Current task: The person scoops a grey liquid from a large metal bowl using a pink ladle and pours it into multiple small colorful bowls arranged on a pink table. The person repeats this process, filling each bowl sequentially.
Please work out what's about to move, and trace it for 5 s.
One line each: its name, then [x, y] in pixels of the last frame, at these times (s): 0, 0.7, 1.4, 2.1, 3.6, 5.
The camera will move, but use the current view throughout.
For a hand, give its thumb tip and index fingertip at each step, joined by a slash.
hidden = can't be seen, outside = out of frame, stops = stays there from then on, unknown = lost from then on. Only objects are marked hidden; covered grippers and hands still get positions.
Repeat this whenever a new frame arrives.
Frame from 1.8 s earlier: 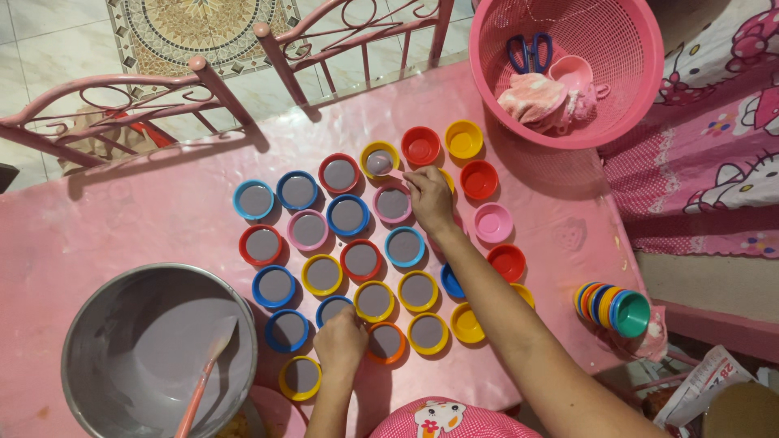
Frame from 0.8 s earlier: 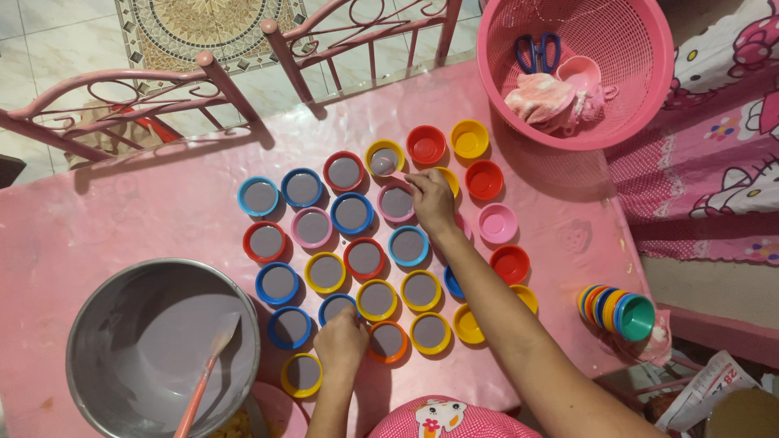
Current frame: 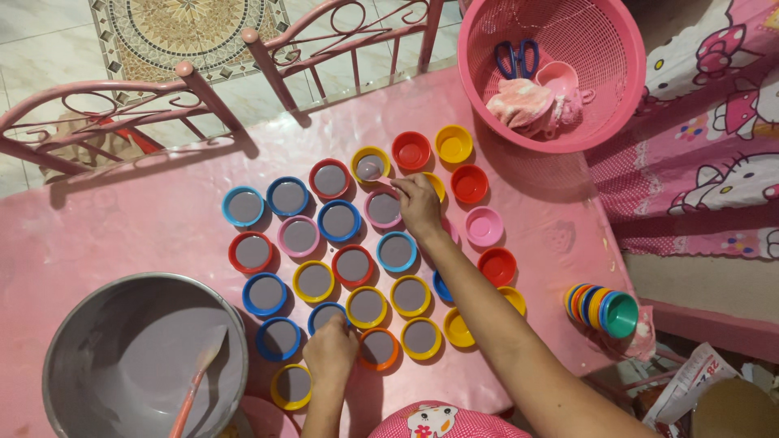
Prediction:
small pink ladle: [381, 178] [380, 177] [381, 178] [380, 178] [319, 299] [206, 366]
spatula with orange handle: [197, 380] [197, 380] [197, 380] [197, 380] [197, 380] [165, 397]
left hand: [345, 331]/[342, 334] [347, 328]/[342, 331] [348, 328]/[344, 332] [346, 328]/[343, 334] [296, 398]/[291, 404] outside
right hand: [400, 188]/[391, 179] [398, 188]/[392, 178] [399, 188]/[394, 179] [398, 187]/[392, 178] [342, 314]/[335, 305] [209, 368]/[216, 355]

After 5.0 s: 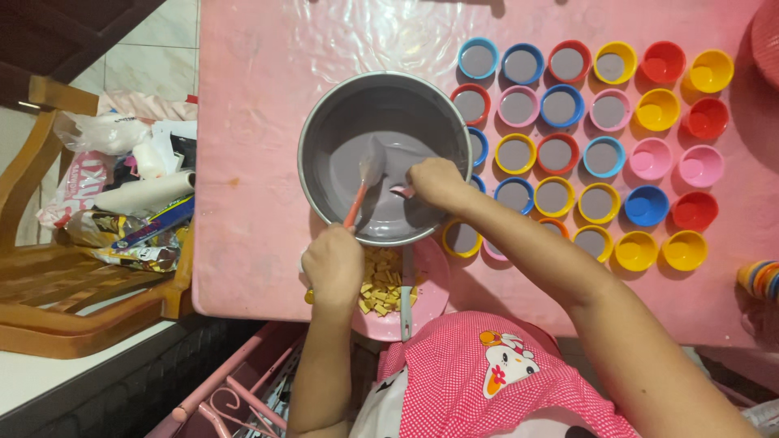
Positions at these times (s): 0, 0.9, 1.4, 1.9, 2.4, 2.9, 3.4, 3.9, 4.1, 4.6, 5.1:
small pink ladle: [403, 191] [439, 159] [449, 147] [444, 165] [507, 165] [609, 119] [638, 81] [642, 74] [635, 73] stops
spatula with orange handle: [357, 204] [396, 208] [415, 221] [394, 217] stops
left hand: [348, 229]/[342, 245] [387, 259]/[379, 253] [403, 272]/[393, 260] [390, 259]/[382, 249] [425, 233]/[418, 226] [537, 219]/[526, 189] [535, 212]/[523, 206] [532, 207]/[523, 210] [530, 206]/[519, 218] stops
right hand: [407, 192]/[413, 185] [463, 161]/[455, 157] [469, 154]/[462, 146] [463, 169]/[457, 160] [527, 175]/[520, 163] [622, 139]/[620, 127] [645, 104]/[647, 84] [651, 95]/[649, 84] [651, 94]/[647, 83] [647, 92]/[643, 74] [643, 95]/[645, 79]

